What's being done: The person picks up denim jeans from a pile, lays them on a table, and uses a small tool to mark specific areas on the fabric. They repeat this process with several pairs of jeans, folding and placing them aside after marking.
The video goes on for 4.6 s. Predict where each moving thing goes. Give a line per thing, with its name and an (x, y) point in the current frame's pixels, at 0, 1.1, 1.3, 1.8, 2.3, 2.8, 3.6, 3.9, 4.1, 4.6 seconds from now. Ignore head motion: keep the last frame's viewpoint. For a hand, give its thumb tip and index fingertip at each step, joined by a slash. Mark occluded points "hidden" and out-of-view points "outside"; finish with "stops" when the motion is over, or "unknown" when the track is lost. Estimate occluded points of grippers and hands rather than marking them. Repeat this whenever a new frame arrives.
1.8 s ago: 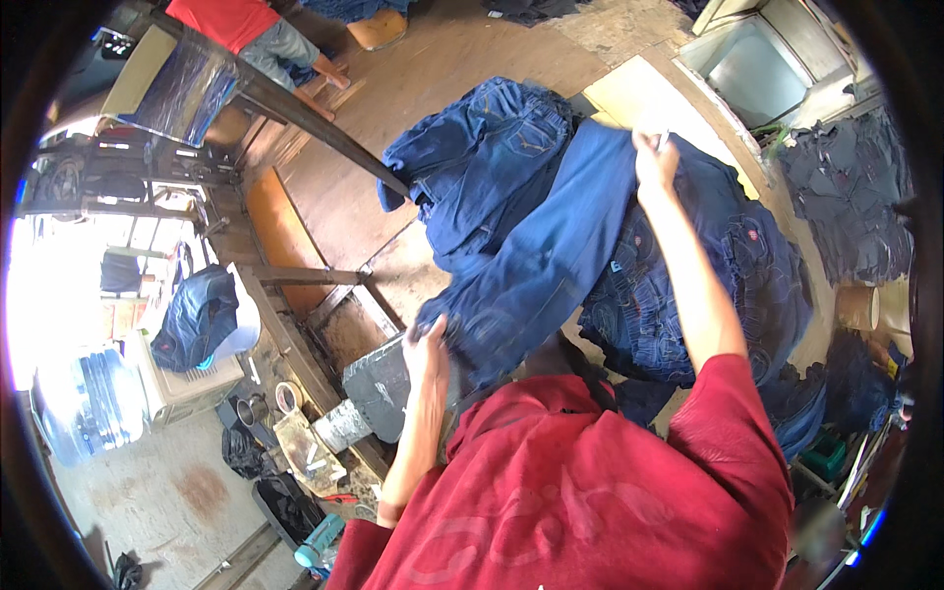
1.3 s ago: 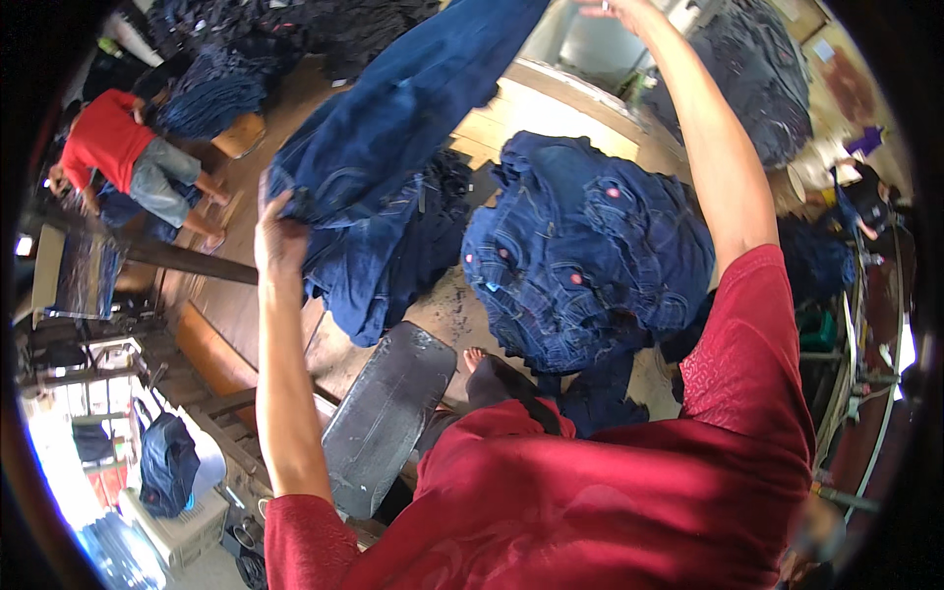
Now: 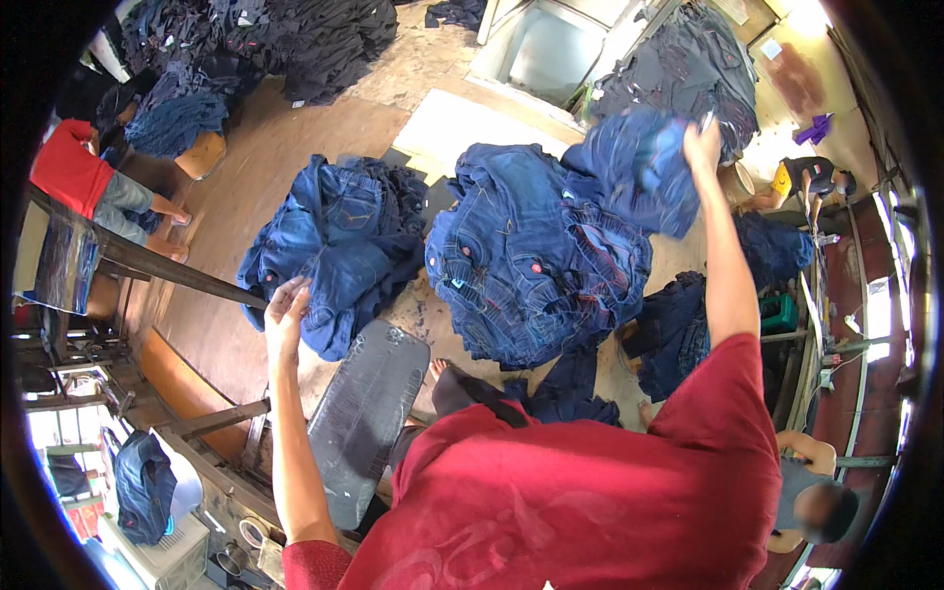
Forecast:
blue denim jeans: (637, 170) (397, 381) (393, 396) (381, 418) (395, 389) (398, 384) (421, 339) (424, 337) (428, 331) (408, 369)
small white marking tool: (706, 122) (435, 417) (402, 475) (452, 362) hidden hidden (515, 211) (535, 176) (418, 246) (415, 285)
left hand: (304, 289)/(302, 278) (324, 388)/(342, 369) (324, 427)/(341, 408) (283, 483)/(289, 471) (428, 384)/(407, 355) (450, 377)/(430, 330) (466, 349)/(449, 295) (459, 335)/(441, 307) (479, 331)/(463, 309) (481, 347)/(460, 322)
right hand: (687, 120)/(701, 115) (438, 435)/(424, 416) (409, 487)/(392, 471) (441, 319)/(442, 341) (461, 224)/(454, 234) (432, 263)/(436, 273) (485, 198)/(495, 213) (491, 156)/(513, 171) (375, 274)/(389, 258) (331, 348)/(337, 346)

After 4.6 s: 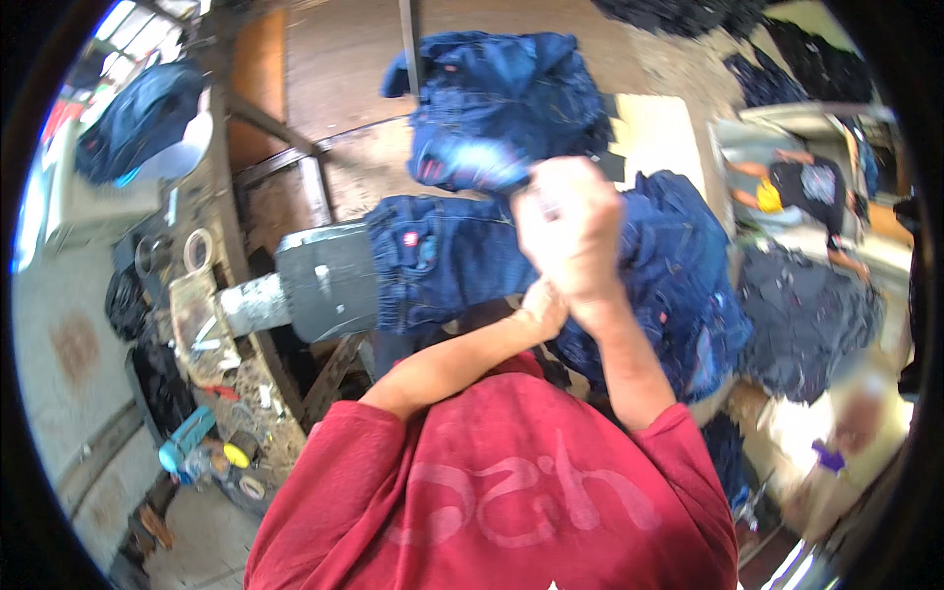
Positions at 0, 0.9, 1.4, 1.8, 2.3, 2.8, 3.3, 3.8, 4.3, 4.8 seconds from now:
blue denim jeans: (472, 254) (415, 264) (415, 263) (412, 262) (414, 260) (414, 264) (414, 262) (414, 264) (416, 263) (422, 269)
small white marking tool: (638, 244) (562, 255) (446, 258) (442, 246) (447, 240) (448, 241) (450, 243) (453, 251) (467, 250) (595, 282)
left hand: (558, 311)/(564, 276) (426, 269)/(404, 188) (448, 214)/(429, 202) (453, 211)/(429, 204) (456, 212)/(436, 205) (456, 213)/(432, 207) (456, 212)/(434, 207) (457, 212)/(437, 206) (457, 211)/(440, 202) (332, 248)/(318, 208)
right hand: (530, 200)/(541, 206) (564, 261)/(568, 256) (447, 267)/(447, 255) (440, 258)/(442, 251) (446, 247)/(445, 243) (447, 250)/(447, 245) (449, 251)/(449, 244) (453, 257)/(452, 255) (469, 261)/(475, 254) (575, 262)/(577, 281)

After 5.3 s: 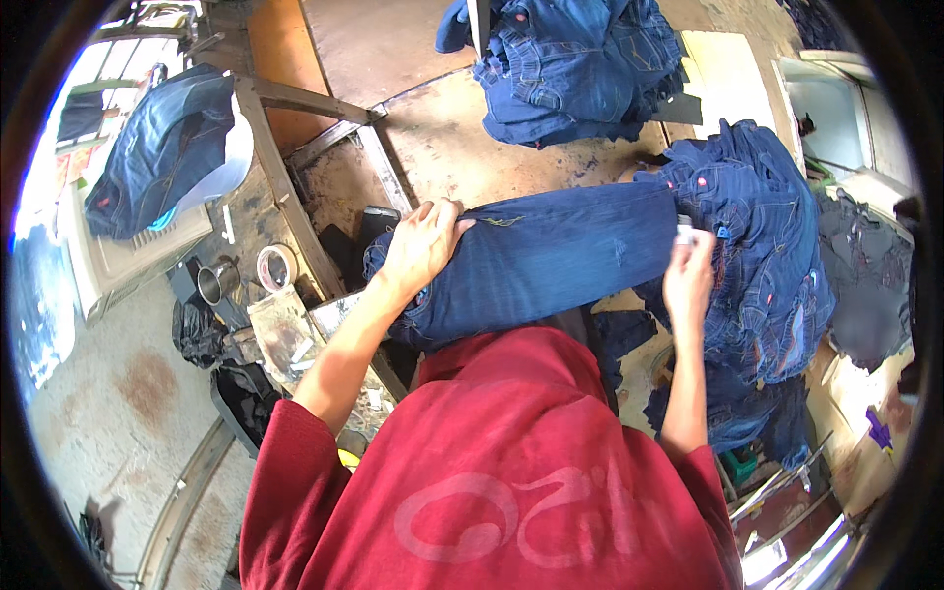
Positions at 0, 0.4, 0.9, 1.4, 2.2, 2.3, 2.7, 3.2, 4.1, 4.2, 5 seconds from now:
small white marking tool: (684, 236) (479, 257) (479, 252) (482, 257) (489, 251) (488, 249) (487, 266) (492, 265) (497, 268) (498, 261) (490, 271)
right hand: (673, 239)/(679, 242) (480, 266)/(475, 255) (478, 261)/(478, 256) (481, 263)/(483, 261) (486, 258)/(489, 257) (487, 258)/(488, 256) (488, 276)/(489, 271) stops

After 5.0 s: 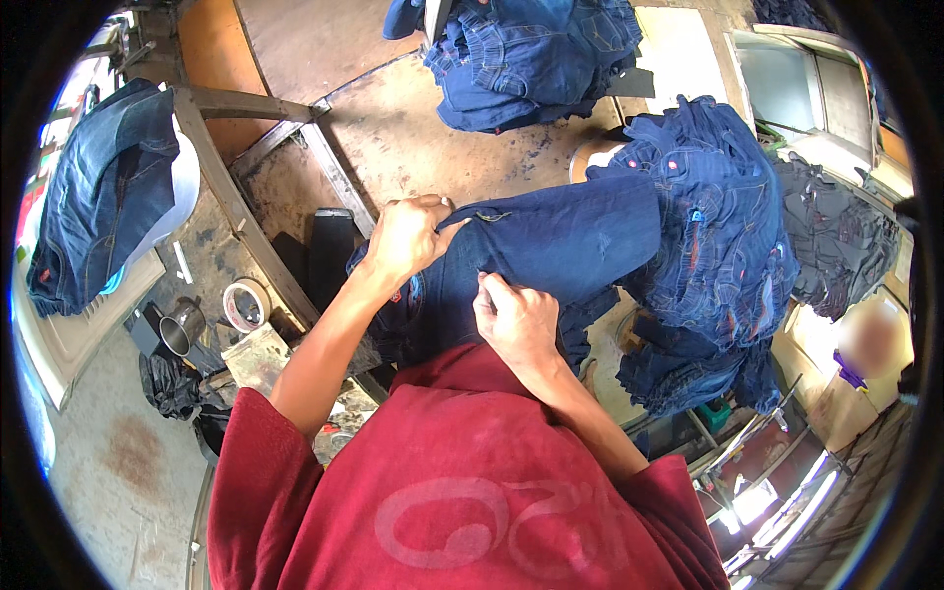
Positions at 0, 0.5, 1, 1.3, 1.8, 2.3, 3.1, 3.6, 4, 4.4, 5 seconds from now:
blue denim jeans: (516, 257) (518, 253) (508, 262) (514, 267) (515, 267) (505, 282) (506, 284) (506, 288) (506, 286) (513, 281) (513, 272)
small white marking tool: (484, 282) (470, 260) (575, 279) (587, 296) (564, 317) (547, 334) (506, 375) (478, 379) (489, 371) (497, 364) (485, 371)
left hand: (460, 226)/(445, 216) (461, 222)/(448, 212) (426, 336)/(368, 315) (423, 353)/(410, 323) (460, 353)/(474, 329) (438, 387)/(449, 337) (435, 387)/(442, 350) (438, 382)/(442, 341) (443, 387)/(442, 345) (446, 383)/(443, 336) (444, 378)/(438, 326)
right hand: (483, 284)/(484, 281) (471, 268)/(473, 264) (574, 288)/(572, 276) (586, 300)/(586, 289) (567, 323)/(566, 314) (549, 340)/(549, 333) (497, 385)/(509, 384) (486, 377)/(497, 378) (492, 372)/(502, 369) (506, 368)/(510, 363) (489, 374)/(496, 360)

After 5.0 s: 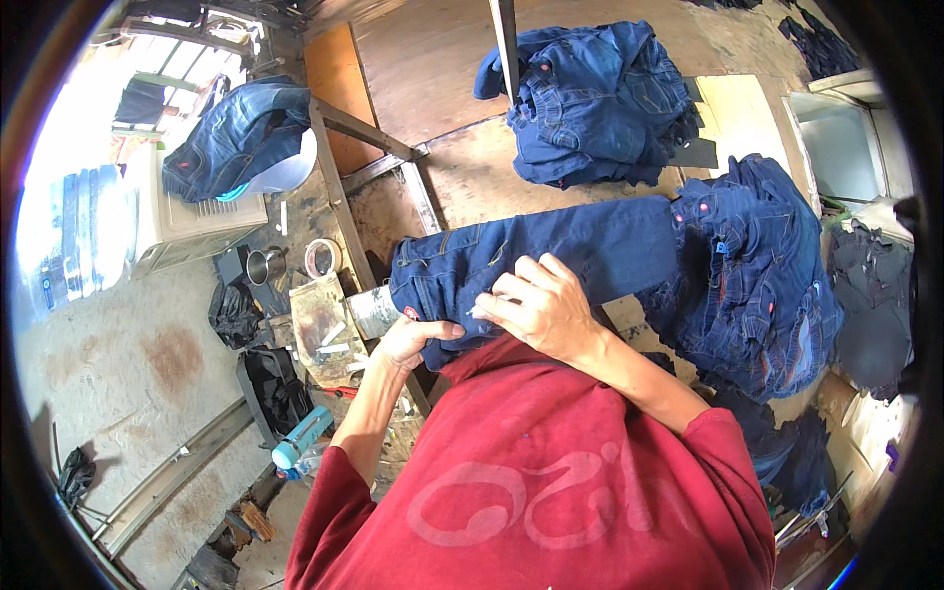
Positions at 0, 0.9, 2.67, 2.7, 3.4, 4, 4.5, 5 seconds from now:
blue denim jeans: (528, 260) (549, 257) (582, 255) (583, 256) (583, 254) (593, 241) (659, 219) (566, 249)
small white marking tool: (479, 311) (623, 236) (586, 309) (592, 304) (593, 312) (717, 211) (697, 259) (572, 320)
left hand: (456, 336)/(462, 296) (483, 201)/(475, 207) (561, 317)/(566, 307) (562, 316)/(567, 307) (558, 312)/(567, 303) (503, 356)/(503, 323) (619, 202)/(633, 202) (494, 319)/(505, 303)
right hand: (483, 316)/(490, 303) (624, 241)/(617, 237) (586, 329)/(592, 315) (591, 324)/(598, 311) (597, 331)/(603, 313) (701, 196)/(698, 213) (675, 261)/(693, 260) (554, 342)/(550, 329)

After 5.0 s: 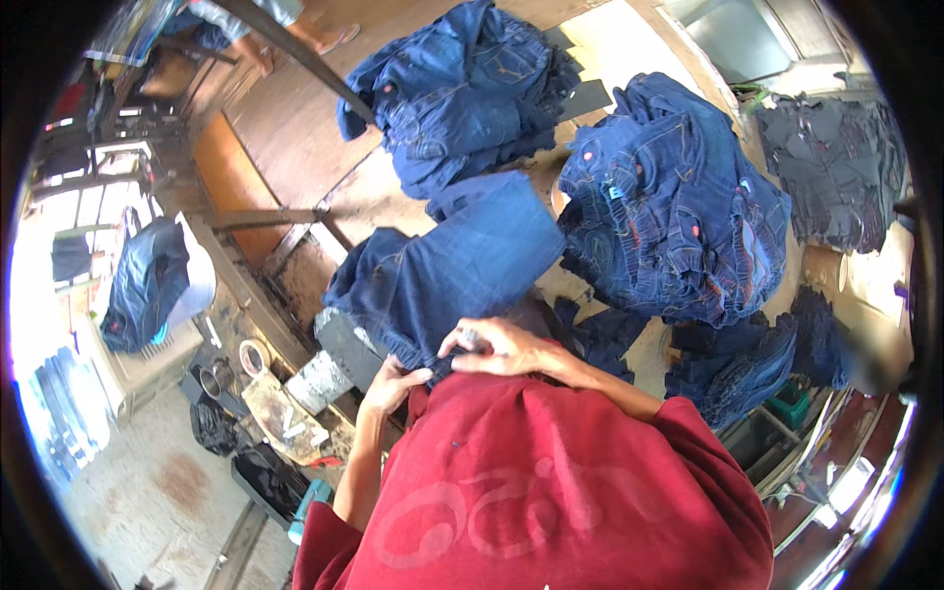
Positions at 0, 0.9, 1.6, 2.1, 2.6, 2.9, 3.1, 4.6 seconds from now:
blue denim jeans: (445, 268) (431, 294) (432, 283) (433, 284) (435, 284) (433, 284) (434, 284) (414, 285)
small white marking tool: (469, 338) (433, 322) (403, 291) (410, 295) (419, 301) (425, 317) (419, 304) (449, 290)
left hand: (407, 359)/(415, 338) (421, 234)/(414, 247) (413, 205)/(405, 200) (411, 204)/(405, 198) (413, 204)/(407, 201) (411, 205)/(406, 202) (412, 205)/(408, 202) (384, 305)/(369, 306)
right hand: (457, 366)/(453, 353) (442, 332)/(436, 322) (408, 304)/(404, 295) (413, 302)/(409, 297) (424, 310)/(420, 306) (426, 319)/(425, 319) (420, 311)/(417, 309) (445, 298)/(451, 282)

